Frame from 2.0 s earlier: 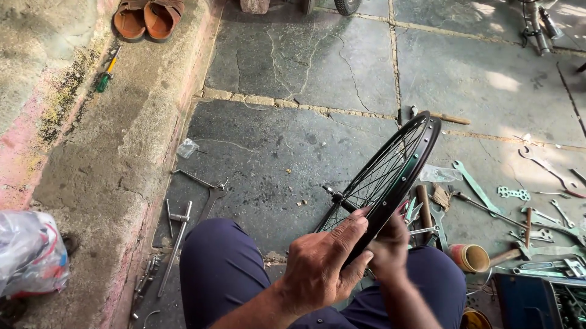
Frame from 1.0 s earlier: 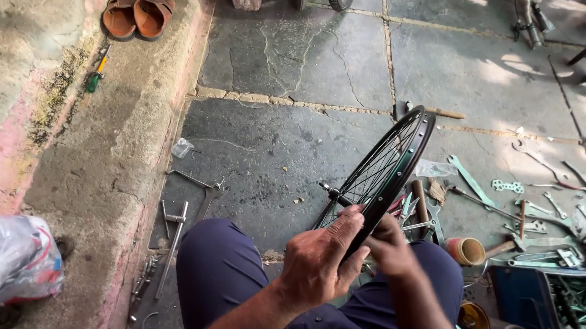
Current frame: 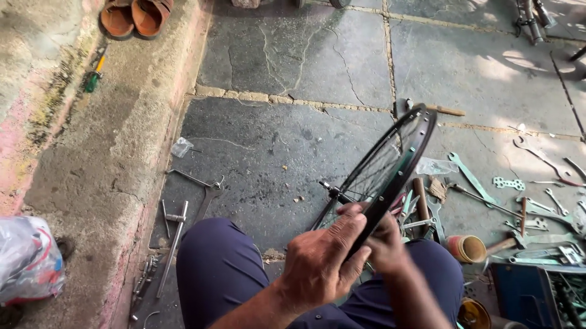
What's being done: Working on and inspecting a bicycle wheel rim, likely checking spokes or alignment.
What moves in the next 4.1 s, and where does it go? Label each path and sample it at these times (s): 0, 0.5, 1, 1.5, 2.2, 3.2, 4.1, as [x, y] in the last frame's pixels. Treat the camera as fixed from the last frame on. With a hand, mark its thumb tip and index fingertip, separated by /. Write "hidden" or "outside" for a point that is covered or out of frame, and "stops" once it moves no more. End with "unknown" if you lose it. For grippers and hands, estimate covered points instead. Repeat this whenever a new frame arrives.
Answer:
black spoked bicycle wheel: [375, 182] [374, 186] [387, 179] [387, 177] [381, 178] [382, 183] [381, 186]
left hand: [368, 252]/[357, 214] [363, 261]/[353, 227] [370, 250]/[365, 227] [372, 249]/[363, 224] [366, 246]/[356, 223] [372, 252]/[358, 211] [375, 255]/[363, 216]
right hand: [363, 226]/[363, 205] [367, 237]/[376, 220] [375, 231]/[376, 221] [357, 229]/[354, 216] [355, 233]/[354, 206] [366, 236]/[362, 216] [356, 237]/[357, 215]

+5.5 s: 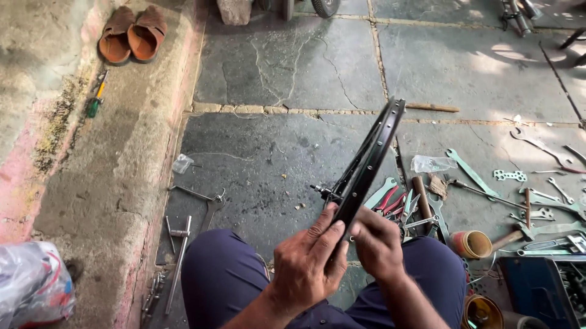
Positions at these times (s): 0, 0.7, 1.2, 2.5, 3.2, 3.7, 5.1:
black spoked bicycle wheel: [361, 176] [356, 180] [348, 181] [348, 183] [355, 179] [354, 178] [342, 178]
left hand: [345, 244]/[338, 221] [346, 249]/[328, 217] [341, 250]/[323, 217] [345, 254]/[328, 220] [336, 252]/[332, 225] [344, 237]/[336, 209] [335, 244]/[313, 204]
right hand: [349, 229]/[345, 216] [354, 237]/[350, 224] [349, 234]/[348, 220] [348, 246]/[340, 220] [359, 225]/[358, 212] [358, 212]/[349, 206] [339, 220]/[340, 212]

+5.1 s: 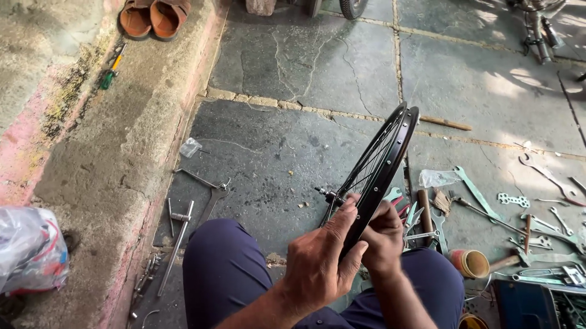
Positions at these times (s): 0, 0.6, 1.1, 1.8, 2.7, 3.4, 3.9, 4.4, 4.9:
small metal spoke key: hidden hidden hidden hidden hidden hidden [381, 219] [363, 222] hidden
left hand: [364, 245]/[349, 204] [365, 245]/[350, 208] [364, 247]/[350, 208] [366, 249]/[351, 210] [370, 250]/[357, 212] [371, 257]/[361, 219] [356, 257]/[353, 228] [351, 244]/[350, 217] [354, 245]/[349, 218]
right hand: [358, 223]/[361, 215] [353, 219]/[358, 207] [356, 222]/[367, 208] [349, 230]/[350, 207] [355, 236]/[349, 209] [362, 228]/[368, 208] [367, 229]/[376, 219] [369, 220]/[357, 207] [356, 234]/[358, 219]

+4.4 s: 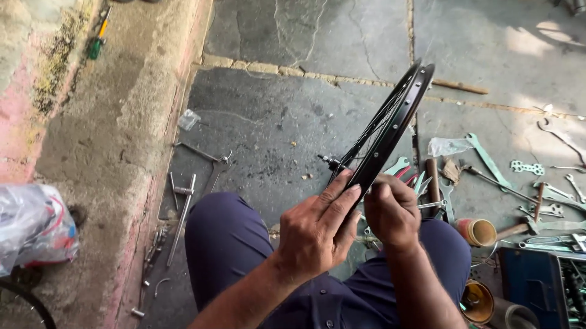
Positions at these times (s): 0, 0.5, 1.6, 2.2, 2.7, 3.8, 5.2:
black spoked bicycle wheel: [378, 142] [380, 143] [382, 151] [382, 154] [381, 152] [389, 159] [386, 154]
left hand: [356, 214]/[355, 186] [359, 215]/[354, 187] [368, 226]/[353, 186] [370, 229]/[357, 188] [370, 228]/[357, 189] [364, 249]/[362, 222] [374, 220]/[368, 192]
right hand: [376, 188]/[364, 175] [362, 204]/[364, 187] [359, 191]/[365, 179] [363, 206]/[369, 187] [363, 199]/[368, 184] [385, 203]/[377, 184] [361, 195]/[365, 177]

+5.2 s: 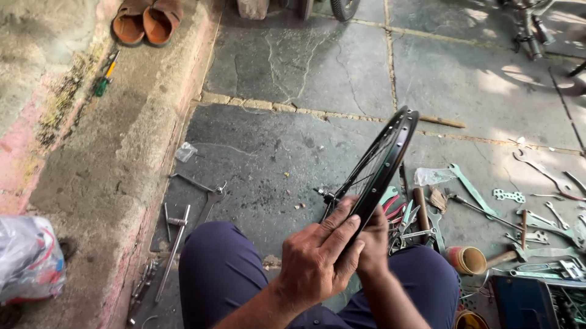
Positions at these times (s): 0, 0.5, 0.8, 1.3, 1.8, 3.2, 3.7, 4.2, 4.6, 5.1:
black spoked bicycle wheel: [370, 182] [367, 181] [368, 181] [369, 181] [370, 183] [358, 180] [359, 177] [362, 179] [361, 177] [362, 184]
left hand: [361, 242]/[354, 216] [359, 242]/[351, 215] [358, 243]/[350, 216] [359, 242]/[347, 211] [359, 249]/[346, 210] [349, 254]/[342, 229] [348, 249]/[338, 226] [350, 250]/[341, 227] [349, 249]/[340, 227] [355, 254]/[334, 213]
right hand: [350, 221]/[353, 204] [343, 222]/[349, 197] [348, 222]/[350, 206] [341, 222]/[346, 200] [345, 229]/[343, 206] [355, 234]/[353, 223] [339, 231]/[342, 209] [341, 238]/[343, 213] [337, 237]/[339, 215] [353, 230]/[347, 215]

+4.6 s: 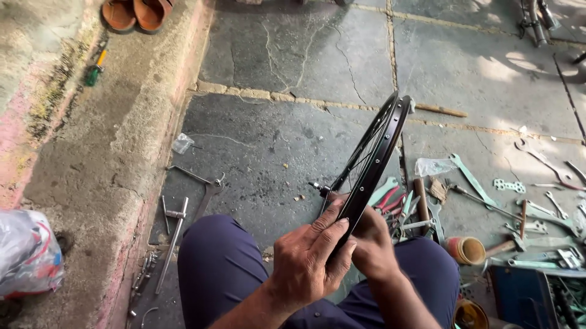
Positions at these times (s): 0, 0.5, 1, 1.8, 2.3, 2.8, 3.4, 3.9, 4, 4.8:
black spoked bicycle wheel: [364, 170] [366, 177] [366, 178] [371, 174] [362, 185] [365, 183] stops
left hand: [353, 244]/[343, 222] [359, 250]/[338, 208] [360, 251]/[342, 211] [365, 250]/[350, 211] [348, 264]/[334, 223] [354, 252]/[341, 205] [357, 253]/[343, 206] stops
right hand: [340, 231]/[341, 208] [356, 224]/[349, 208] [364, 230]/[365, 208] [358, 228]/[367, 212] [370, 222]/[365, 213] [366, 214]/[354, 206] [350, 219]/[356, 204] [349, 227]/[352, 202] [354, 231]/[354, 205] [348, 225]/[346, 204]

